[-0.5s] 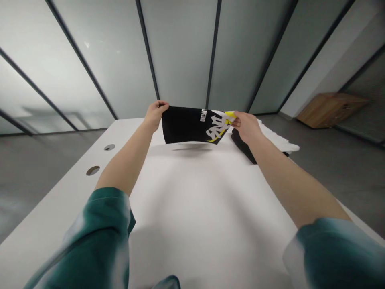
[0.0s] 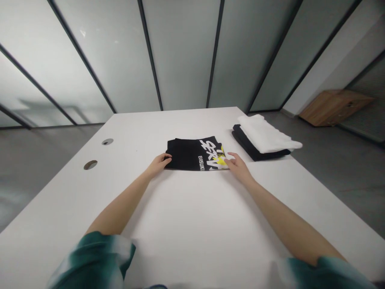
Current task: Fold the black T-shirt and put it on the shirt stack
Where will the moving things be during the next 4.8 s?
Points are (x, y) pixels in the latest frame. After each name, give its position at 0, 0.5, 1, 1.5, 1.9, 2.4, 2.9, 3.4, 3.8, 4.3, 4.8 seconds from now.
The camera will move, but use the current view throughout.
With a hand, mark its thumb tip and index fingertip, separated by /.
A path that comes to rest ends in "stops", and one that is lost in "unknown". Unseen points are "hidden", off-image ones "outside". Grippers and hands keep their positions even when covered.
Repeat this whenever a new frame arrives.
left hand: (171, 159)/(172, 158) (172, 160)/(173, 157) (173, 159)/(174, 156) (172, 158)/(172, 152) (177, 148)/(179, 148) (181, 152)/(179, 143) (181, 171)/(177, 159) (175, 165)/(169, 156) (176, 167)/(169, 155) (182, 173)/(182, 162) (172, 161)/(171, 155)
right hand: (224, 160)/(225, 155) (222, 156)/(220, 153) (223, 158)/(222, 157) (226, 154)/(224, 155) (221, 148)/(219, 147) (213, 153)/(214, 146) (223, 164)/(224, 159) (226, 162)/(228, 164) (230, 168)/(229, 164) (221, 169)/(221, 173) (227, 161)/(228, 160)

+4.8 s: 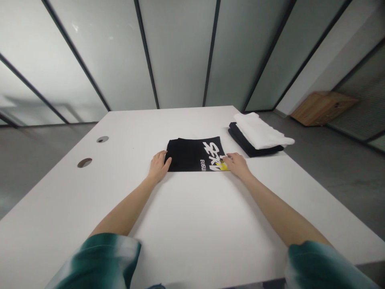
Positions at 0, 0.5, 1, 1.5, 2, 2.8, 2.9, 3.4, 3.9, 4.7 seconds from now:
left hand: (169, 158)/(168, 152) (176, 166)/(172, 154) (170, 161)/(165, 150) (184, 167)/(179, 163) (189, 180)/(187, 168) (188, 181)/(189, 176) (187, 187)/(192, 176) (177, 172)/(184, 165) (177, 162)/(181, 165) (184, 152)/(180, 143)
right hand: (224, 158)/(225, 157) (218, 154)/(219, 152) (216, 165)/(217, 165) (217, 156)/(218, 153) (212, 166)/(213, 163) (215, 170)/(206, 165) (215, 168)/(207, 164) (216, 174)/(209, 163) (217, 161)/(215, 162) (194, 147)/(193, 141)

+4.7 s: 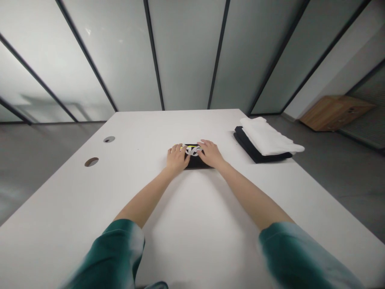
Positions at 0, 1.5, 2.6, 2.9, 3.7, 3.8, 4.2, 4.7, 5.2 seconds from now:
black printed T-shirt: (194, 157) (195, 156) (226, 161) (292, 129) (269, 132) stops
left hand: (188, 155)/(185, 146) (179, 154)/(177, 155) (177, 152)/(178, 154) (177, 152)/(177, 154) (176, 153)/(177, 154) (177, 154)/(177, 155) (176, 154)/(177, 154) (173, 158)/(173, 156) (181, 164)/(175, 153)
right hand: (199, 151)/(198, 144) (205, 153)/(206, 150) (238, 156)/(236, 151) (306, 123)/(302, 114) (278, 140)/(279, 134) (278, 139)/(279, 133) (259, 144)/(265, 134) (221, 156)/(218, 151) (209, 162)/(211, 153)

